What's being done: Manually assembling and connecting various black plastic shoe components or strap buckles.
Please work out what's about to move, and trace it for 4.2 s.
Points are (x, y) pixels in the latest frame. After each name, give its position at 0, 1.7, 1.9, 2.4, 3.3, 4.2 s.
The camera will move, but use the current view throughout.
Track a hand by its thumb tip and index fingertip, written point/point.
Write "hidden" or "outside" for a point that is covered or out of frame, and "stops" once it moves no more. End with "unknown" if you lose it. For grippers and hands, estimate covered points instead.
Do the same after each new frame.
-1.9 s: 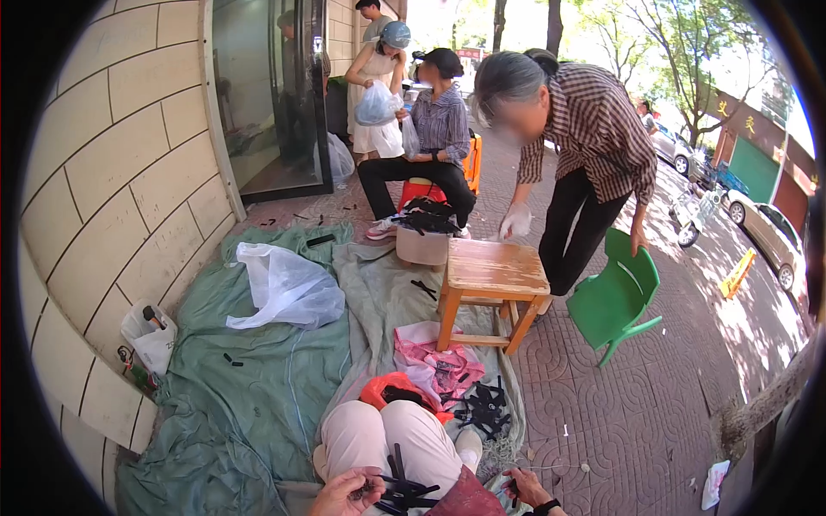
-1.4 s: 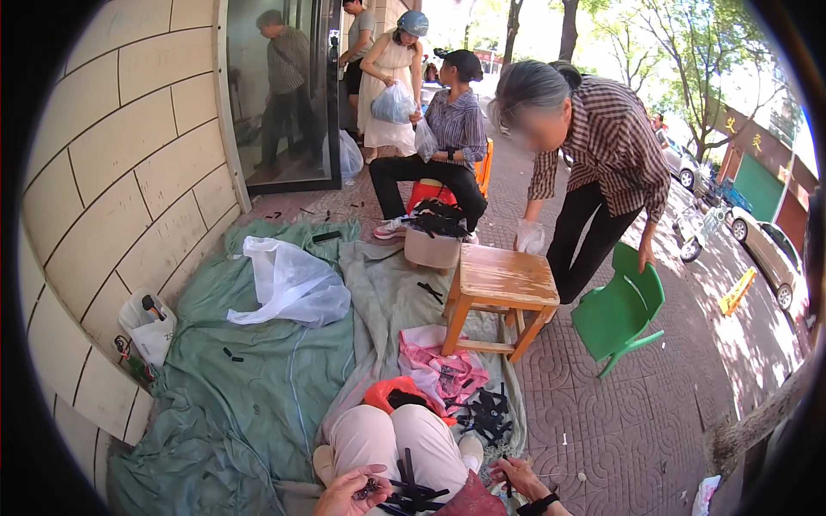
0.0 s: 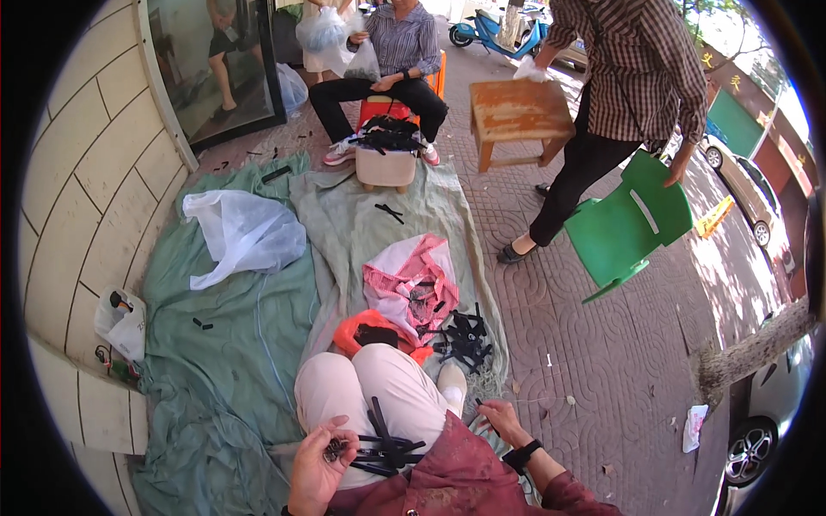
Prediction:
bunch of small metal buckles: (336, 449) (346, 443) (347, 439) (354, 433) hidden hidden
black strap: (481, 406) (388, 442) (383, 450) (388, 444) (398, 429) (399, 432)
small metal buckle: hidden hidden hidden (357, 446) (380, 444) (380, 434)
left hand: (327, 427)/(343, 419) (335, 430)/(356, 412) (330, 424)/(357, 409) (336, 422)/(366, 409) (369, 446)/(379, 438) (375, 443)/(378, 443)
right hand: (479, 408)/(477, 408) (395, 445)/(388, 440) (386, 453)/(377, 442) (371, 448)/(360, 438) (384, 439)/(379, 436) (387, 442)/(375, 434)

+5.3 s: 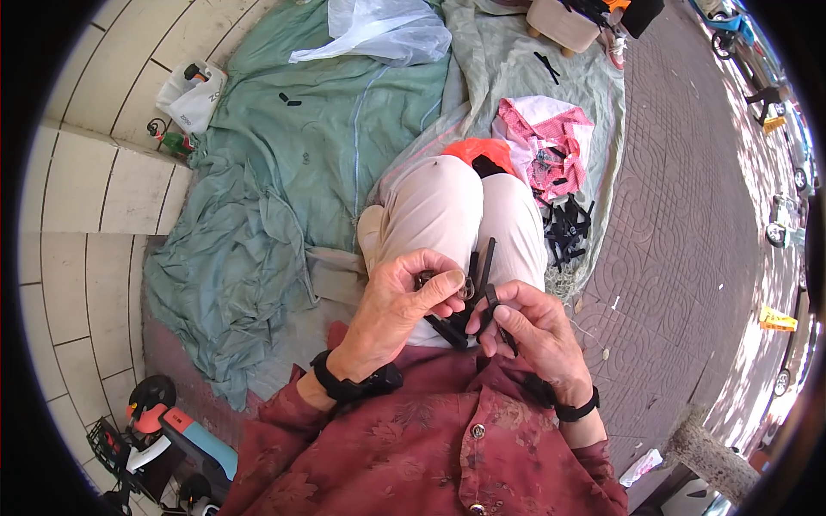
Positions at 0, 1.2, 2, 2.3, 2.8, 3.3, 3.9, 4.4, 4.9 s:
bunch of small metal buckles: (427, 280) hidden hidden hidden hidden hidden hidden hidden (440, 319)
black strap: (494, 310) (463, 281) hidden hidden hidden hidden hidden hidden (501, 340)
left hand: (457, 277)/(460, 273) (445, 292)/(459, 264) (450, 309)/(453, 312) (444, 334)/(437, 345) (437, 376)/(424, 386) (439, 383)/(417, 387) (432, 381)/(426, 385) (430, 351)/(437, 370) (486, 319)/(483, 316)
right hand: (501, 308)/(486, 304) (461, 282)/(460, 258) (466, 328)/(473, 314) (472, 357)/(474, 343) (449, 402)/(459, 386) (452, 403)/(459, 389) (452, 397)/(457, 386) (474, 367)/(471, 355) (520, 329)/(493, 332)

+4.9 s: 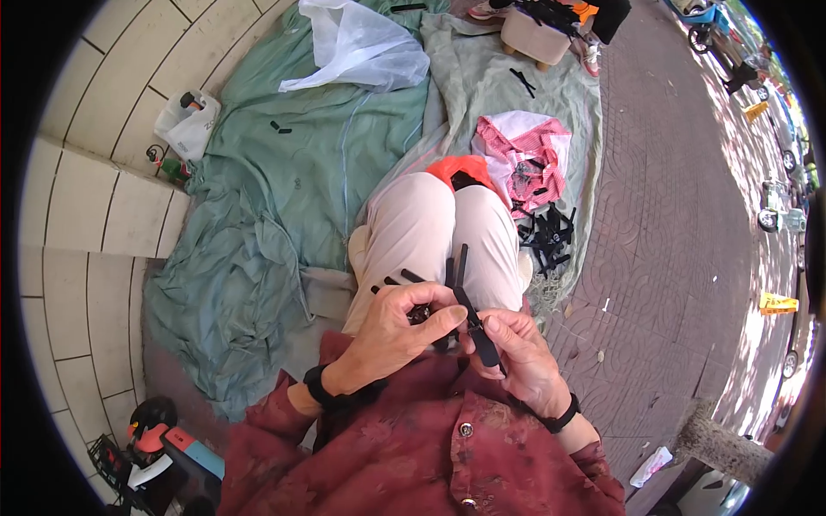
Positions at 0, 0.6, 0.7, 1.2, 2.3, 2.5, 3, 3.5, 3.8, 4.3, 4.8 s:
black strap: (476, 330) (475, 331) (475, 332) (473, 330) (464, 319) (458, 326) (454, 322) (455, 319) (454, 310) (460, 314) (446, 319)
small metal buckle: hidden (476, 327) (476, 328) (474, 323) (471, 323) (466, 332) (463, 326) (464, 319) (465, 316) (465, 309) (462, 328)
left hand: (460, 310)/(459, 310) (462, 304)/(450, 315) (462, 303)/(450, 315) (462, 301)/(446, 313) (462, 323)/(450, 320) (458, 331)/(442, 330) (455, 328)/(439, 328) (461, 326)/(436, 327) (459, 324)/(440, 327) (448, 312)/(446, 321) (437, 325)/(443, 332)
right hand: (493, 319)/(468, 324) (480, 333)/(478, 319) (479, 334)/(478, 318) (476, 329)/(478, 315) (473, 329)/(474, 322) (470, 336)/(472, 332) (466, 330)/(473, 321) (460, 332)/(473, 328) (464, 324)/(472, 323) (473, 316)/(476, 297) (465, 337)/(473, 322)

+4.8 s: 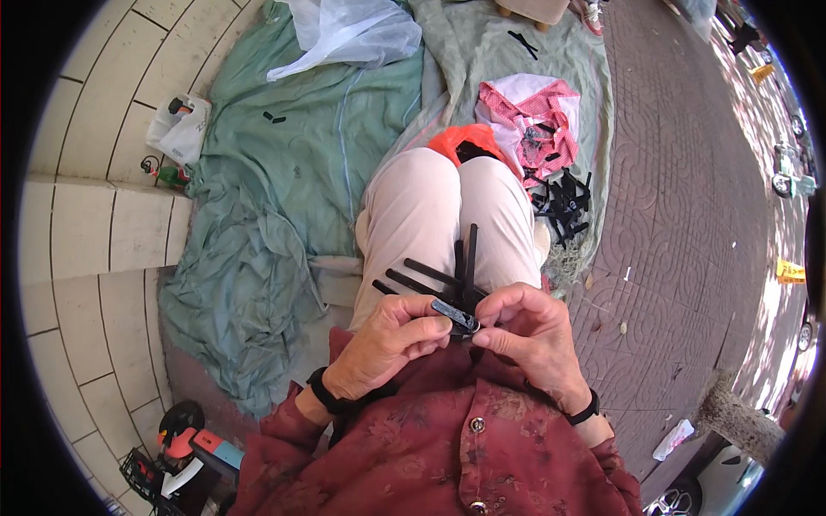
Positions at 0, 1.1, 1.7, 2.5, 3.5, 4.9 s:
bunch of small metal buckles: hidden (434, 320) (436, 317) hidden (435, 321) (397, 270)
black strap: (456, 316) (465, 287) (470, 290) (478, 299) (470, 289) (467, 294)
small metal buckle: (474, 325) hidden hidden (480, 314) (480, 306) hidden
left hand: (446, 323)/(453, 330) (483, 316)/(468, 325) (479, 308)/(457, 315) (472, 314)/(459, 322) (481, 320)/(454, 323) (409, 265)/(426, 246)
right hand: (478, 335)/(486, 318) (487, 327)/(504, 319) (490, 312)/(492, 291) (492, 311)/(494, 307) (489, 285)/(481, 290) (497, 299)/(481, 288)

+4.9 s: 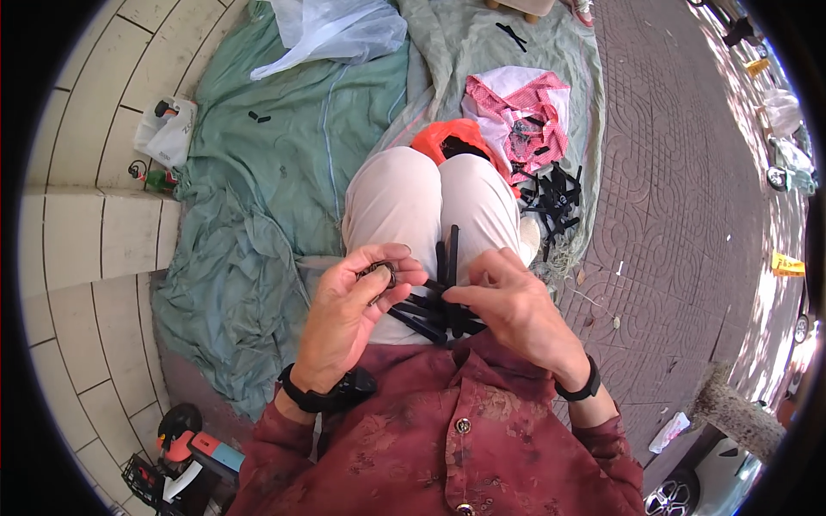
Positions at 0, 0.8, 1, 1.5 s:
left hand: (387, 272)/(405, 252) (434, 284)/(447, 281) (427, 272)/(435, 278) (364, 254)/(395, 237)
right hand: (481, 304)/(463, 293) (462, 322)/(463, 283) (459, 330)/(458, 293) (575, 224)/(587, 196)

